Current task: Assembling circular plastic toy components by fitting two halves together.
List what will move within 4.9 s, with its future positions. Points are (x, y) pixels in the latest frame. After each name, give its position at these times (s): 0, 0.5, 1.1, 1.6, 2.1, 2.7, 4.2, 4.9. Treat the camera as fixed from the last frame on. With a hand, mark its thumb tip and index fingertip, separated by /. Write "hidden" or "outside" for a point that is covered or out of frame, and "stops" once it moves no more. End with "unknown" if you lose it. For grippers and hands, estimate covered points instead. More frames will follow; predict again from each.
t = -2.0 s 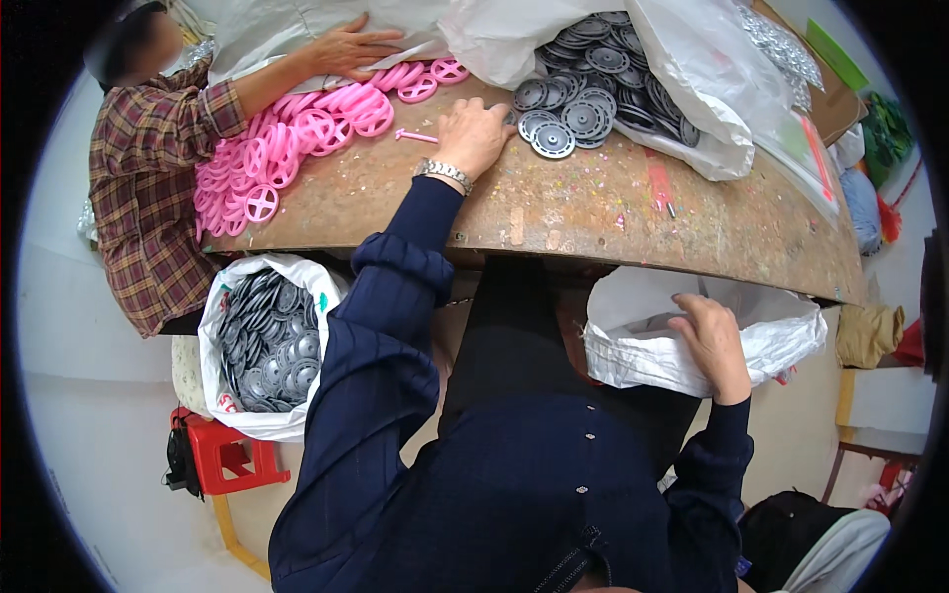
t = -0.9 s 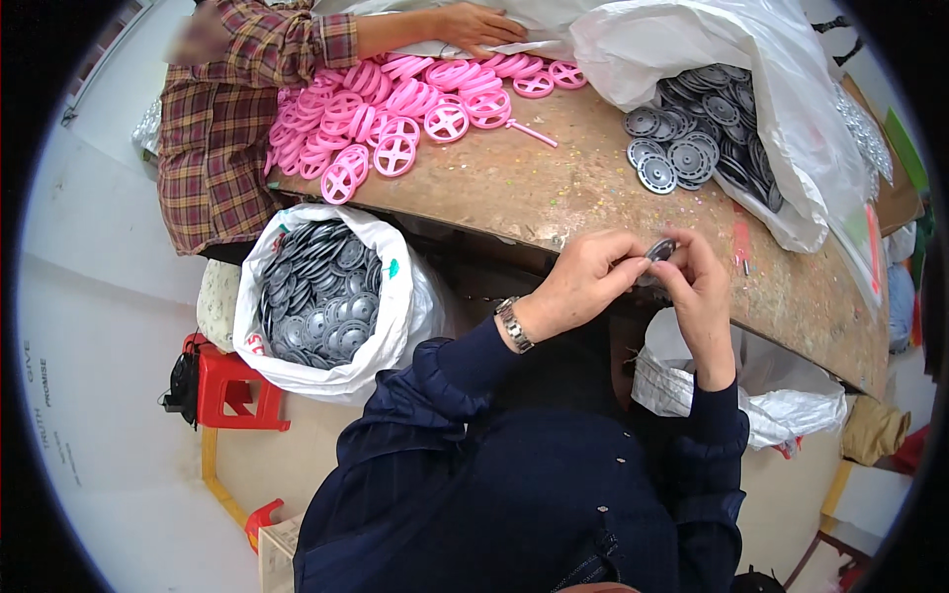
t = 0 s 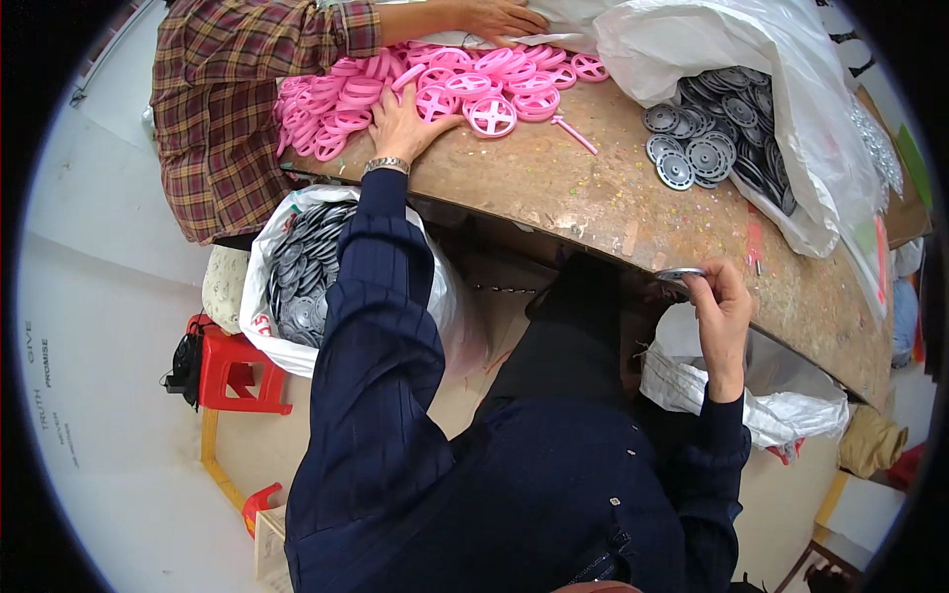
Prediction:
heap of pink spoked wheels: (415, 92) (426, 90) (436, 92) (436, 89) (439, 83) (446, 77) (441, 66) (452, 55)
left hand: (463, 122)/(409, 79) (451, 133)/(395, 99) (414, 98)/(348, 87) (424, 103)/(361, 91) (452, 109)/(392, 76) (443, 92)/(393, 72) (440, 88)/(392, 74) (515, 135)/(464, 76)
right hand: (693, 273)/(695, 277) (708, 274)/(707, 262) (704, 275)/(703, 258) (704, 271)/(698, 257) (693, 265)/(696, 258) (698, 267)/(699, 259) (691, 271)/(693, 261) (686, 269)/(688, 261)

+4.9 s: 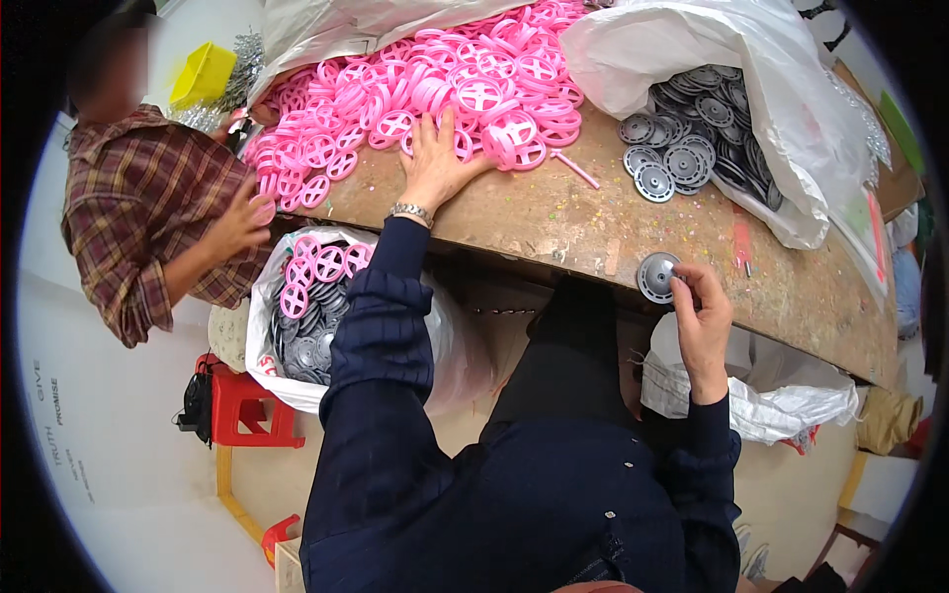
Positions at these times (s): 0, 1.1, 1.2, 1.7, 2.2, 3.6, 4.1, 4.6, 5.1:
grey plastic disc: (660, 277) (664, 272) (663, 270) (663, 267) (662, 266) (668, 254) (667, 243) (725, 270) (732, 279)
pink spoked wheel: hidden (678, 234) (678, 234) (678, 234) (678, 234) (678, 234) (678, 234) (695, 217) (684, 168)
heap of pink spoked wheels: (430, 86) (523, 72) (521, 66) (500, 89) (486, 91) (522, 79) (516, 93) stops
left hand: (497, 161)/(443, 107) (556, 139)/(528, 104) (542, 135)/(523, 108) (508, 172)/(497, 162) (481, 196)/(415, 150) (562, 110)/(510, 77) (582, 213)/(549, 138) (663, 238)/(679, 207) (657, 179)/(659, 170)
right hand: (676, 281)/(677, 273) (679, 278)/(682, 266) (678, 276)/(681, 263) (676, 271)/(680, 260) (676, 273)/(680, 261) (682, 255)/(684, 245) (679, 243)/(680, 230) (737, 274)/(746, 251) (743, 283)/(752, 260)

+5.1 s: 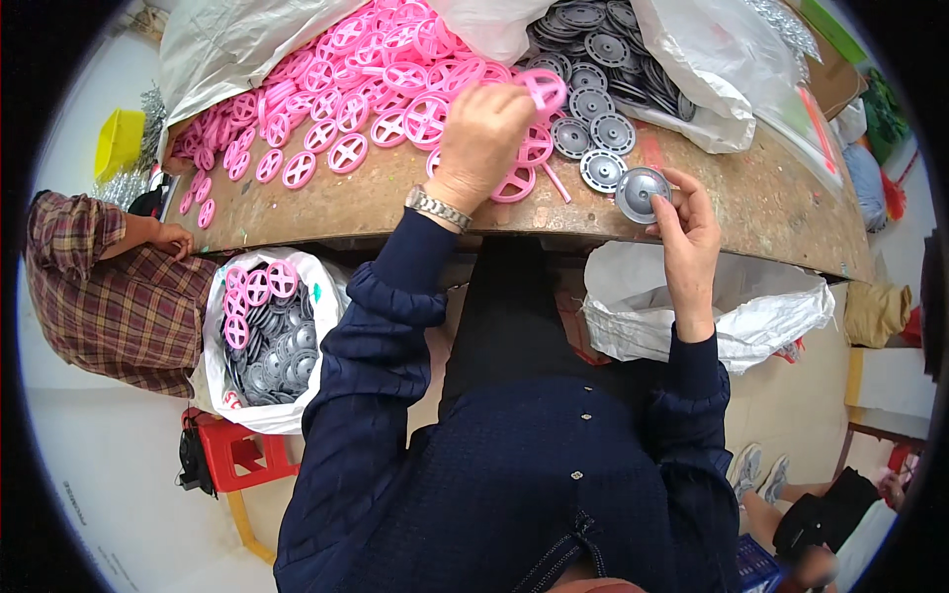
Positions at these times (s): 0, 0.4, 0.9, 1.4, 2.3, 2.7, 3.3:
grey plastic disc: (644, 196) (650, 189) (666, 198) (646, 200) (602, 210) (591, 225) (595, 253)
pink spoked wheel: (534, 144) (534, 144) (534, 144) (526, 144) (580, 212) (591, 222) (595, 241)
pink spoked wheel: (540, 92) (513, 78) stops
left hand: (530, 116)/(528, 105) (572, 161)/(579, 124) (607, 207)/(609, 179) (530, 165)/(522, 152) (562, 211)/(568, 196) (571, 231)/(580, 209) (581, 247)/(582, 234)
right hand: (656, 196)/(662, 170) (662, 196)/(668, 166) (678, 205)/(684, 180) (665, 205)/(665, 202) (627, 211)/(630, 205) (613, 224)/(625, 196) (609, 241)/(609, 233)

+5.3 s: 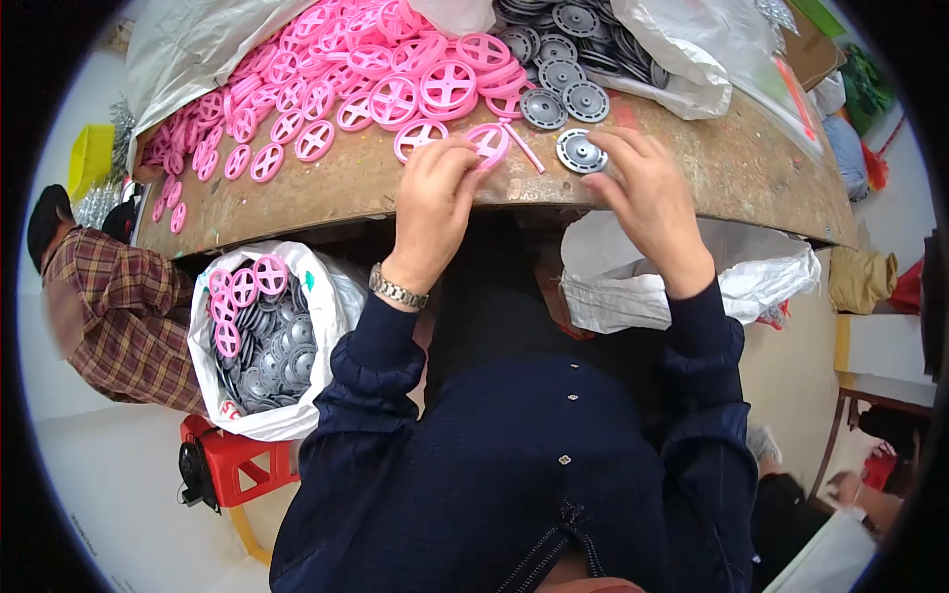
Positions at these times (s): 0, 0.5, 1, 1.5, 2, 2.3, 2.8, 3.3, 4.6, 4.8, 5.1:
grey plastic disc: (581, 151) (592, 129) (581, 168) (558, 190) (568, 206) (570, 216) (567, 210) (579, 221) hidden hidden hidden
pink spoked wheel: (483, 147) (502, 158) (560, 189) (557, 191) (568, 196) (570, 204) (567, 205) (579, 213) hidden hidden hidden
pink spoked wheel: (421, 141) (421, 141) (421, 141) (421, 141) (421, 141) (421, 141) (421, 141) (421, 141) (447, 147) (467, 156) (481, 157)
left hand: (482, 173)/(476, 162) (456, 152)/(476, 154) (544, 218)/(540, 201) (532, 195)/(544, 182) (549, 213)/(557, 192) (548, 213)/(556, 201) (561, 216)/(559, 185) (570, 237)/(569, 194) (469, 161)/(430, 113) (483, 176)/(448, 116) (503, 184)/(464, 117)
right hand: (596, 175)/(602, 140) (602, 144)/(604, 126) (599, 162)/(584, 165) (575, 194)/(580, 164) (584, 199)/(582, 183) (586, 209)/(587, 198) (582, 201)/(578, 192) (581, 213)/(578, 208) (566, 124)/(571, 102) (545, 112)/(551, 87) (539, 111)/(545, 85)

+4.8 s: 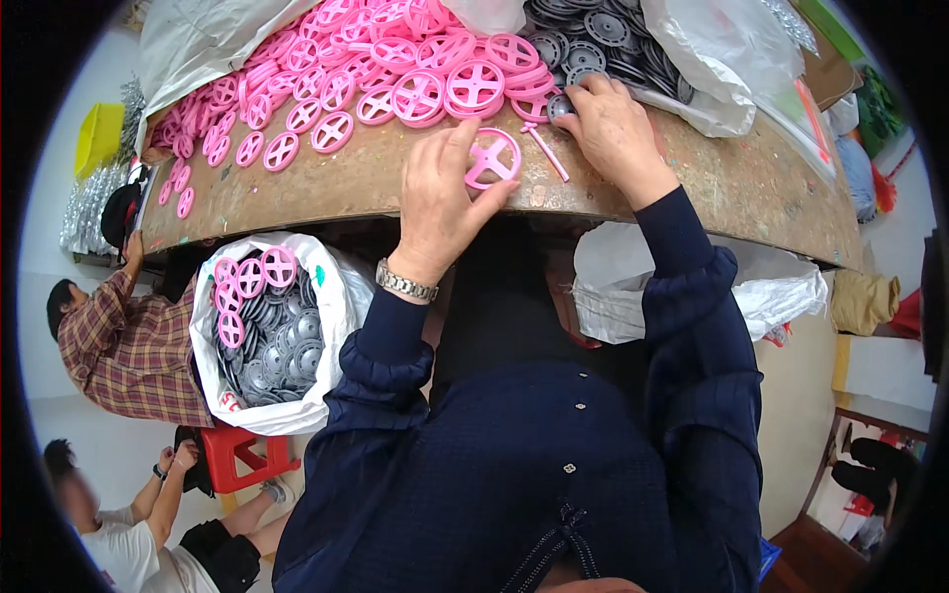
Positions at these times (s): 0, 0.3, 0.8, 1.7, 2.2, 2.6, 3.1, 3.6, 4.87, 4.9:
grey plastic disc: (565, 111) (565, 120) (564, 179) (575, 203) (586, 212) (582, 217) (632, 261) hidden hidden hidden
pink spoked wheel: (491, 159) (506, 161) (546, 179) (575, 195) (586, 208) (582, 212) (632, 257) hidden hidden hidden
grey plastic disc: (609, 111) (613, 116) (620, 125) stops
pink spoked wheel: (512, 53) (512, 53) (512, 53) (512, 53) (512, 53) (512, 53) (512, 53) (512, 53) (531, 46) (534, 46)
left hand: (504, 180)/(473, 117) (524, 189)/(490, 119) (558, 212)/(544, 130) (558, 203)/(568, 178) (574, 209)/(578, 188) (572, 231)/(576, 183) (619, 255)/(629, 230) (537, 136)/(526, 93) (545, 66)/(516, 38) (547, 67)/(520, 39)
right hand: (568, 119)/(575, 94) (563, 118)/(571, 92) (572, 168)/(575, 173) (588, 201)/(588, 178) (597, 198)/(599, 194) (594, 226)/(594, 197) (649, 251)/(641, 238) (719, 244)/(722, 234) (623, 127)/(624, 107) (625, 126)/(625, 106)

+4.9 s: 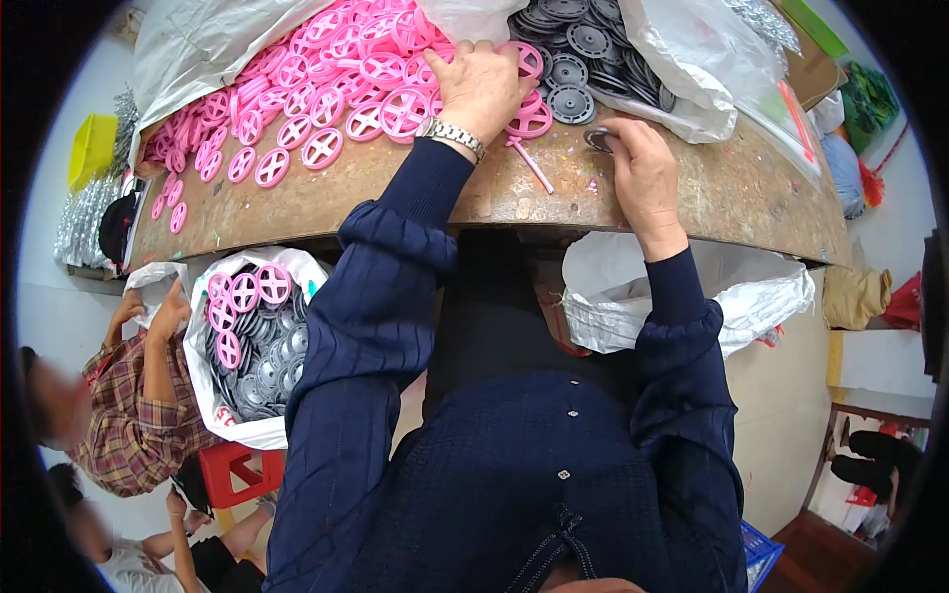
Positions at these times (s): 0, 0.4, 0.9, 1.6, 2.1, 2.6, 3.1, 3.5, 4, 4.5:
grey plastic disc: (602, 141) (594, 156) (598, 156) (584, 190) (576, 212) (581, 236) (577, 218) (585, 221) (666, 245) hidden
pink spoked wheel: (519, 61) (521, 66) (532, 118) (560, 177) (573, 210) (580, 224) (577, 211) (584, 216) (668, 241) hidden
left hand: (532, 81)/(506, 54) (539, 83)/(508, 57) (534, 139)/(523, 95) (567, 212)/(538, 140) (559, 216)/(561, 191) (565, 220)/(569, 211) (572, 226)/(567, 198) (578, 239)/(571, 185) (579, 197)/(582, 157) (509, 102)/(503, 92)
right hand: (609, 137)/(609, 118) (588, 162)/(603, 140) (595, 156)/(614, 142) (590, 179)/(597, 171) (586, 205)/(590, 184) (585, 227)/(584, 216) (587, 223)/(589, 213) (596, 229)/(596, 210) (668, 253)/(677, 234) (667, 271)/(669, 253)

